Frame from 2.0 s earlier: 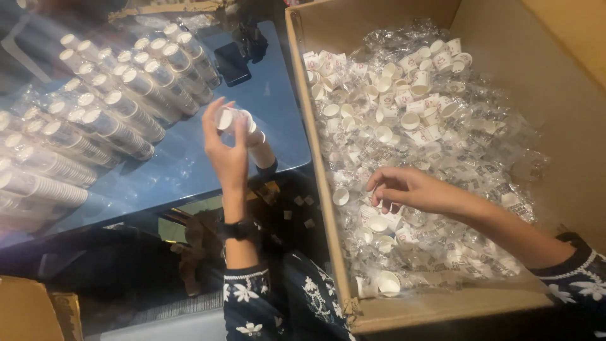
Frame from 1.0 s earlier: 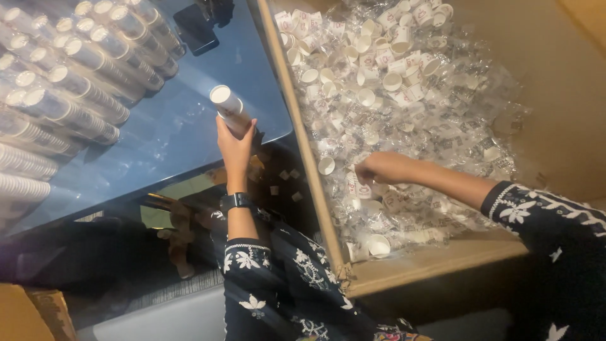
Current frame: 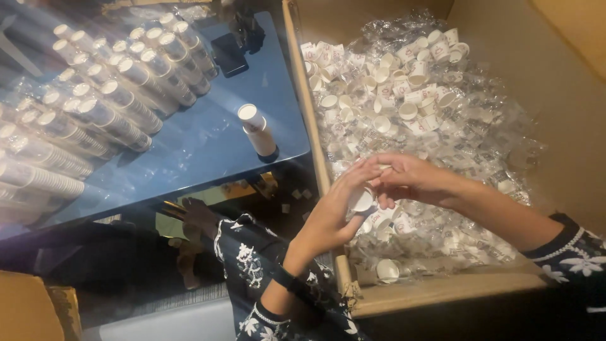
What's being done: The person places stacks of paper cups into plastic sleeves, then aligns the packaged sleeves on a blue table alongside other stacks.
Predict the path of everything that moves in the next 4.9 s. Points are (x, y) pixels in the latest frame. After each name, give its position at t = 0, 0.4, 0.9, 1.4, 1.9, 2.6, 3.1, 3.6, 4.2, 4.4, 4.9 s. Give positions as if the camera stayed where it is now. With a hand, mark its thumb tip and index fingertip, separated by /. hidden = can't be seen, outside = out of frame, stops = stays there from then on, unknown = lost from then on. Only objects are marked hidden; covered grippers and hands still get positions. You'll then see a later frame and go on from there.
stack of white paper cups: (259, 133) (259, 133) (264, 127) (270, 127) (270, 127) (270, 127) (270, 127) (270, 127) (264, 122) (267, 127) (267, 127)
white paper cup: (362, 199) (235, 108) (260, 114) (263, 110) (263, 110) (263, 110) (263, 110) hidden hidden hidden hidden
white paper cup: hidden hidden hidden hidden (388, 206) (373, 181) (314, 147) (263, 114) stops
left hand: (362, 214)/(376, 173) (249, 103)/(225, 87) (276, 133)/(256, 120) (258, 154)/(230, 137) (344, 219)/(338, 186) (371, 200)/(366, 161) (323, 167)/(297, 130) (265, 125)/(253, 93) (271, 136)/(239, 112) (286, 149)/(236, 123) (281, 160)/(260, 136)
right hand: (373, 181)/(360, 170) (376, 189)/(368, 188) (388, 223)/(377, 213) (389, 218)/(389, 217) (399, 212)/(394, 214) (369, 196)/(353, 193) (359, 204)/(363, 214) (377, 249)/(369, 239) (379, 235)/(366, 224) (366, 216)/(351, 204) (365, 189)/(347, 177)

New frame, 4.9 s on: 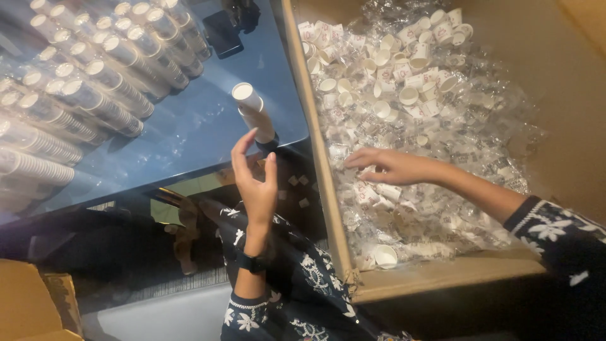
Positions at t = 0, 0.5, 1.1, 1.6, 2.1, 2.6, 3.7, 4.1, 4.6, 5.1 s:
clear plastic sleeve: hidden (374, 145) (379, 149) (361, 143) (361, 144) (354, 149) (335, 181) (316, 166) (270, 90) (311, 154)
left hand: (272, 155)/(248, 130) (335, 178)/(326, 151) (339, 190)/(336, 184) (304, 174)/(300, 175) (304, 178)/(303, 176) (288, 172)/(288, 172) (263, 174)/(268, 167) (241, 150)/(238, 148) (236, 143)/(231, 137) (230, 145)/(235, 141)
right hand: (363, 182)/(343, 170) (436, 117)/(425, 104) (425, 118)/(438, 105) (428, 112)/(428, 102) (423, 111)/(417, 111) (412, 134)/(413, 142) (297, 189)/(277, 173) (272, 155)/(259, 140) (271, 127)/(261, 122) (261, 133)/(246, 146)

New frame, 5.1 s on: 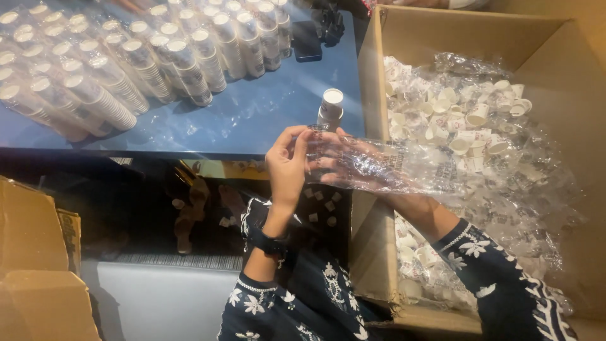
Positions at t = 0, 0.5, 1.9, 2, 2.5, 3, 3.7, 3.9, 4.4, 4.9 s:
stack of white paper cups: (329, 113) (329, 113) (329, 113) (329, 113) (329, 113) (327, 124) (344, 126) (343, 127) (340, 146) (354, 172)
clear plastic sleeve: (379, 164) (377, 161) (341, 95) (338, 95) (335, 112) (325, 123) (331, 139) (325, 146) (315, 162) (312, 192)
left hand: (310, 133)/(313, 131) (303, 117)/(309, 116) (315, 127)/(313, 118) (314, 128)/(313, 123) (309, 140)/(306, 142) (303, 133)/(300, 131) (300, 103)/(298, 102) (300, 107)/(298, 103) (281, 115)/(277, 114) (296, 143)/(294, 134)
right hand: (339, 132)/(314, 139) (343, 131)/(325, 131) (345, 109)/(345, 103) (344, 110)/(343, 103) (339, 128)/(336, 122) (331, 138)/(327, 137) (337, 119)/(332, 99) (341, 124)/(331, 97) (335, 146)/(319, 132) (322, 174)/(310, 129)

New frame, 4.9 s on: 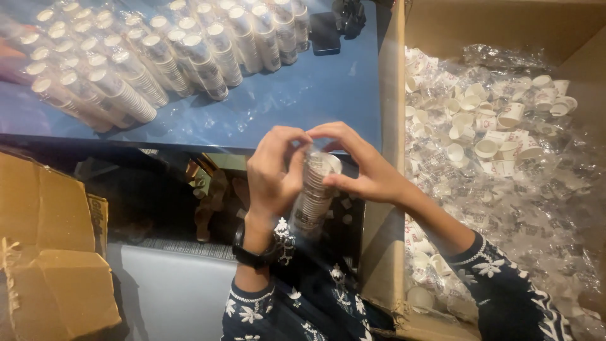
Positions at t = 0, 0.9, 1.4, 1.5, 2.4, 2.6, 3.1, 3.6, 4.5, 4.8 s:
stack of white paper cups: (314, 189) (291, 220) (320, 213) (318, 208) (310, 245) (332, 268) (326, 252) (292, 209) (309, 227) (304, 223)
clear plastic sleeve: (313, 192) (294, 222) (322, 213) (320, 208) (313, 247) (334, 268) (328, 250) (297, 208) (311, 228) (305, 225)
left hand: (299, 144)/(297, 135) (272, 208)/(269, 183) (313, 205)/(317, 178) (344, 220)/(317, 179) (313, 251)/(315, 201) (313, 251)/(323, 237) (331, 264)/(324, 254) (305, 253)/(266, 224) (332, 251)/(309, 209) (327, 238)/(305, 203)
right hand: (324, 175)/(314, 130) (317, 227)/(312, 221) (323, 198)/(315, 192) (326, 205)/(321, 200) (339, 245)/(333, 238) (345, 236)/(338, 225) (341, 224)/(327, 217) (335, 210)/(327, 202) (322, 228)/(314, 217) (320, 225)/(315, 214)

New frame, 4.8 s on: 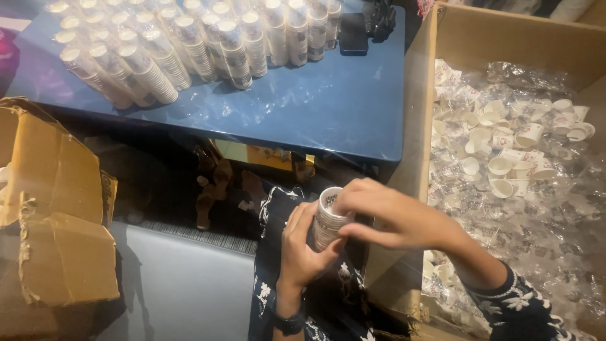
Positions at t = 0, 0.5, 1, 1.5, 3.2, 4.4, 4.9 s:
stack of white paper cups: (330, 221) (333, 176) (253, 98) (262, 68) (270, 63) stops
clear plastic sleeve: (330, 223) (333, 176) (253, 98) (262, 68) (270, 63) stops
left hand: (346, 238)/(325, 201) (281, 242)/(282, 180) (273, 105)/(239, 96) (274, 96)/(252, 90) (261, 111)/(250, 98) (264, 107)/(255, 95) (259, 110)/(251, 98)
right hand: (347, 224)/(342, 212) (369, 159)/(367, 156) (337, 180)/(329, 170) (332, 196)/(326, 191) unknown

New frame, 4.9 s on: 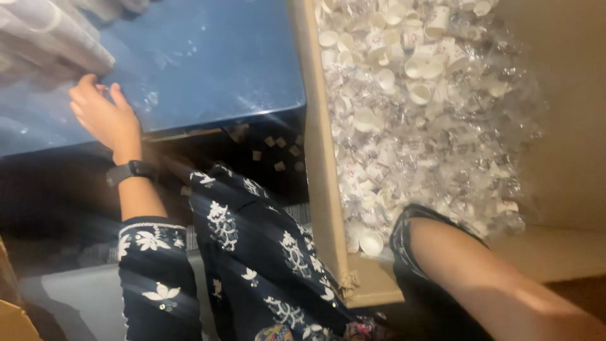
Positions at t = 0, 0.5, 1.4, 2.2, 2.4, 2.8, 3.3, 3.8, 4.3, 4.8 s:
white paper cup: hidden hidden hidden (382, 125) (345, 81) (234, 71) (230, 68) (243, 68) (243, 72) (244, 74)
white paper cup: hidden hidden hidden (382, 168) (374, 156) (383, 75) (228, 61) (239, 62) stops
white paper cup: hidden hidden hidden hidden hidden hidden hidden hidden (390, 90) outside
left hand: (116, 91)/(94, 77) (130, 93)/(110, 82) (404, 168)/(411, 133) (391, 132)/(372, 117) (354, 97)/(336, 66) (247, 77)/(220, 58) (240, 79)/(222, 57) (248, 79)/(222, 54) (259, 82)/(224, 58) (259, 83)/(223, 59)

